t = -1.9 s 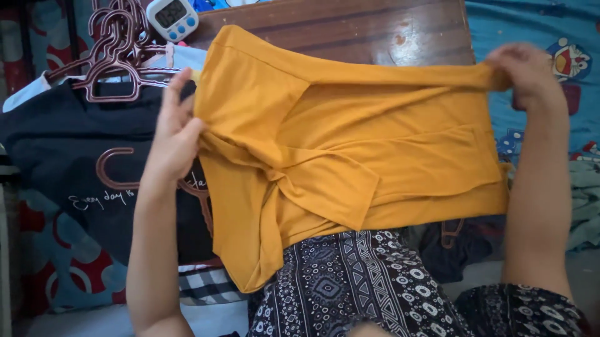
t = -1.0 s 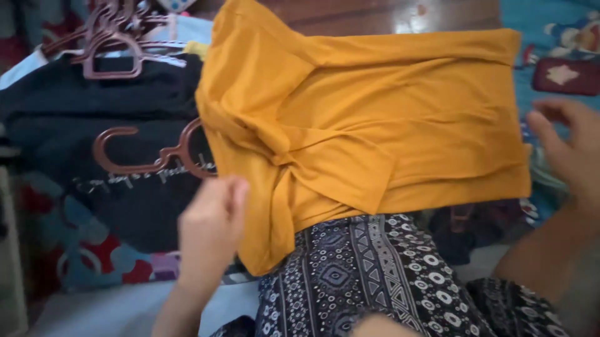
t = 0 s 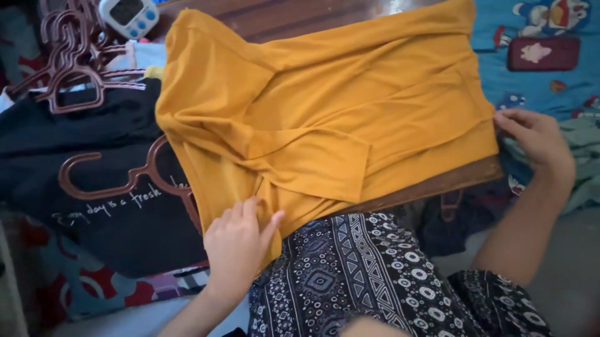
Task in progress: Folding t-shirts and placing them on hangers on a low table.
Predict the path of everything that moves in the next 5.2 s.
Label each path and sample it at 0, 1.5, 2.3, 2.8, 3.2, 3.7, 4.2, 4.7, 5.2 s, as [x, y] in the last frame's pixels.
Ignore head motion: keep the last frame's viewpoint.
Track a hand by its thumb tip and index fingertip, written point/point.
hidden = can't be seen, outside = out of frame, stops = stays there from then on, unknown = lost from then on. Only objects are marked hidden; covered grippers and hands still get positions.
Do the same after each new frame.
mustard yellow long-sleeved shirt: [323, 122] [317, 127] [335, 124] [320, 133] [334, 127] [297, 121] [310, 123] [307, 130] [318, 129]
brown plastic hanger: [147, 171] [147, 171] [147, 171] [147, 171] [124, 180] [98, 184] [99, 183] [72, 186] [72, 186]
left hand: [275, 211]/[254, 205] [274, 211]/[263, 174] [188, 200]/[174, 217] [153, 196]/[142, 207] [167, 106]/[158, 95] [163, 103]/[143, 84] [193, 111]/[172, 94] [192, 74]/[167, 78] [187, 76]/[182, 58]
right hand: [502, 116]/[498, 118] [500, 134]/[512, 131] [433, 129]/[445, 106] [353, 115]/[358, 71] [211, 55]/[205, 30] unknown

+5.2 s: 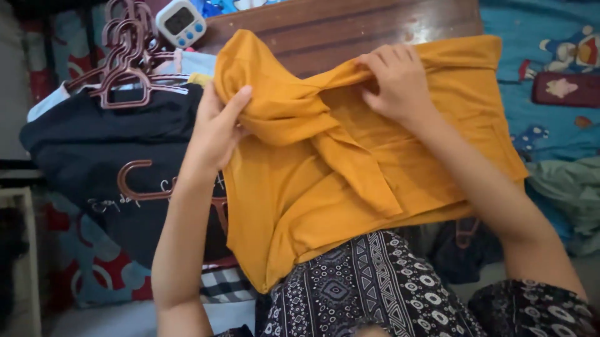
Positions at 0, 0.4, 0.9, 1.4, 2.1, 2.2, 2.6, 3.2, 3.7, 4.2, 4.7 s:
left hand: [247, 90]/[244, 73] [233, 119]/[234, 89] [220, 109]/[218, 94] [203, 107]/[211, 88] [199, 117]/[211, 101] [199, 117]/[211, 102] [217, 132]/[213, 98] [202, 117]/[223, 100] [209, 127]/[219, 101] [215, 126]/[218, 101] [239, 106]/[225, 102]
right hand: [366, 87]/[363, 64] [443, 72]/[431, 61] [468, 51]/[456, 37] [508, 34]/[504, 22] [525, 79]/[528, 71] [521, 55]/[505, 69] [419, 113]/[419, 97] [465, 245]/[452, 246] [434, 244]/[408, 229] [400, 248]/[385, 238] [434, 165]/[454, 124]

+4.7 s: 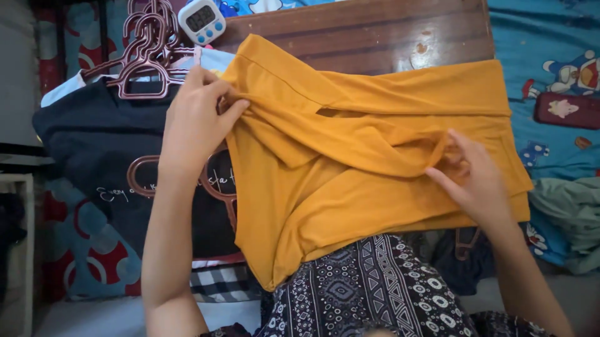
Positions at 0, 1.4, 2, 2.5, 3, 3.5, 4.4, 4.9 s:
left hand: [244, 105]/[230, 100] [224, 146]/[201, 143] [221, 145]/[198, 158] [300, 106]/[281, 62] [295, 116]/[273, 65] [316, 138]/[309, 87] [364, 224]/[354, 165] [339, 122]/[316, 68]
right hand: [435, 171]/[456, 132] [459, 99]/[475, 78] [481, 91]/[495, 72] [346, 120]/[351, 81] [423, 118]/[443, 82] [418, 164]/[443, 126] [444, 157]/[467, 124] [373, 118]/[376, 77]

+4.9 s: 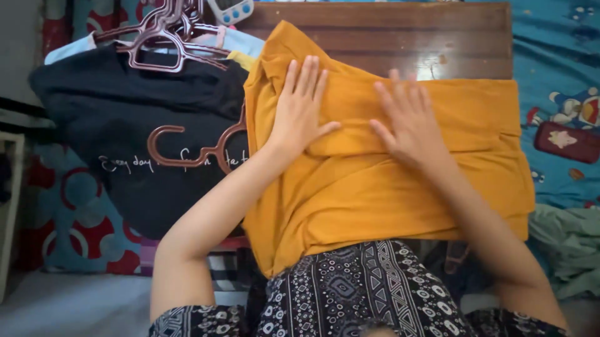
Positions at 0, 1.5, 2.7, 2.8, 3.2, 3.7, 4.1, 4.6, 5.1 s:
left hand: [344, 123]/[329, 67] [322, 61]/[314, 56] [343, 100]/[342, 96] [342, 106]/[341, 100] [338, 114]/[334, 108] [351, 95]/[353, 71] [345, 98]/[342, 73] [346, 99]/[360, 97] [364, 125]/[360, 93]
right hand: [378, 123]/[386, 84] [454, 83]/[460, 81] [413, 118]/[415, 109] [411, 125]/[414, 117] [408, 129]/[412, 121] [459, 85]/[454, 79] [487, 91]/[475, 85] [505, 87]/[498, 75] [462, 134]/[482, 132]

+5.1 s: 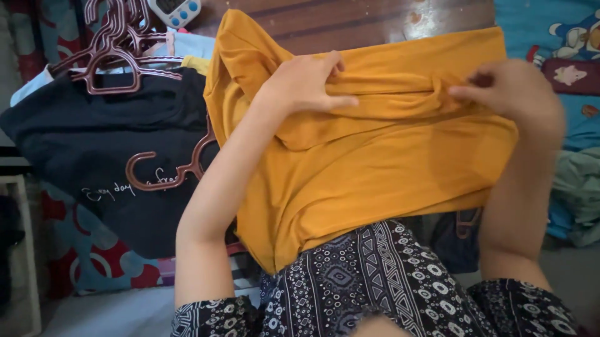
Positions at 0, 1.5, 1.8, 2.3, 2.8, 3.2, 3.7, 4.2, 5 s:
mustard yellow long-sleeved shirt: [356, 139] [357, 137] [359, 138] [346, 134] [347, 130] [340, 132] [341, 122] [347, 130] [356, 141]
brown plastic hanger: [189, 168] [189, 168] [189, 168] [189, 168] [189, 168] [189, 168] [189, 168] [189, 168] [174, 178]
left hand: [347, 102]/[338, 69] [315, 67]/[320, 56] [266, 19]/outside [241, 41]/[194, 1] [266, 61]/[240, 2] [323, 122]/[303, 56] [313, 175]/[288, 157] [244, 236]/[230, 209] [98, 190]/[85, 190]
right hand: [455, 91]/[478, 85] [489, 55]/[502, 58] [506, 35]/[522, 22] [375, 104]/[384, 56] [357, 106]/[368, 53] [432, 84]/[449, 42] [539, 150]/[529, 152] [544, 141]/[574, 123] [467, 135]/[501, 112]

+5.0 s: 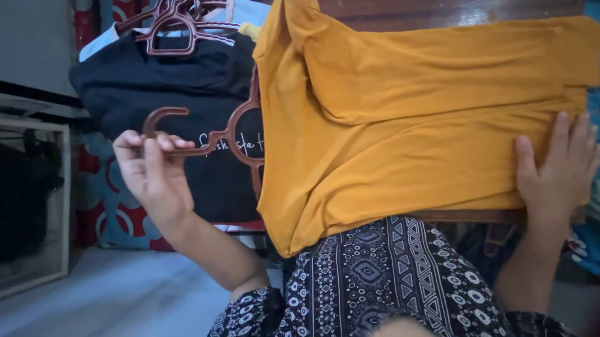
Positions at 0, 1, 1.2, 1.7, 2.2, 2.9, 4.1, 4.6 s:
mustard yellow long-sleeved shirt: [408, 126] [400, 119] [393, 125] [409, 123] [431, 117] [432, 108] [427, 100] [424, 106]
brown plastic hanger: [225, 137] [192, 158] [189, 129] [226, 129] [279, 136] [292, 122] [281, 119] [221, 128]
black t-shirt with white lettering: [178, 124] [178, 124] [178, 124] [178, 124] [178, 124] [194, 115] [182, 117] [181, 115]
left hand: [153, 138]/[141, 137] [60, 191]/[69, 194] [86, 141]/[92, 142] [133, 139]/[148, 112] [202, 86]/[214, 77] [250, 16]/[251, 6] [275, 62]/[290, 14] [146, 79]/[130, 53]
right hand: [521, 142]/[565, 121] [513, 139]/[553, 116] [510, 140]/[548, 117] [473, 126]/[515, 80] [266, 169]/[264, 134] [289, 158]/[285, 130] [281, 148]/[303, 137] [226, 134]/[231, 129]

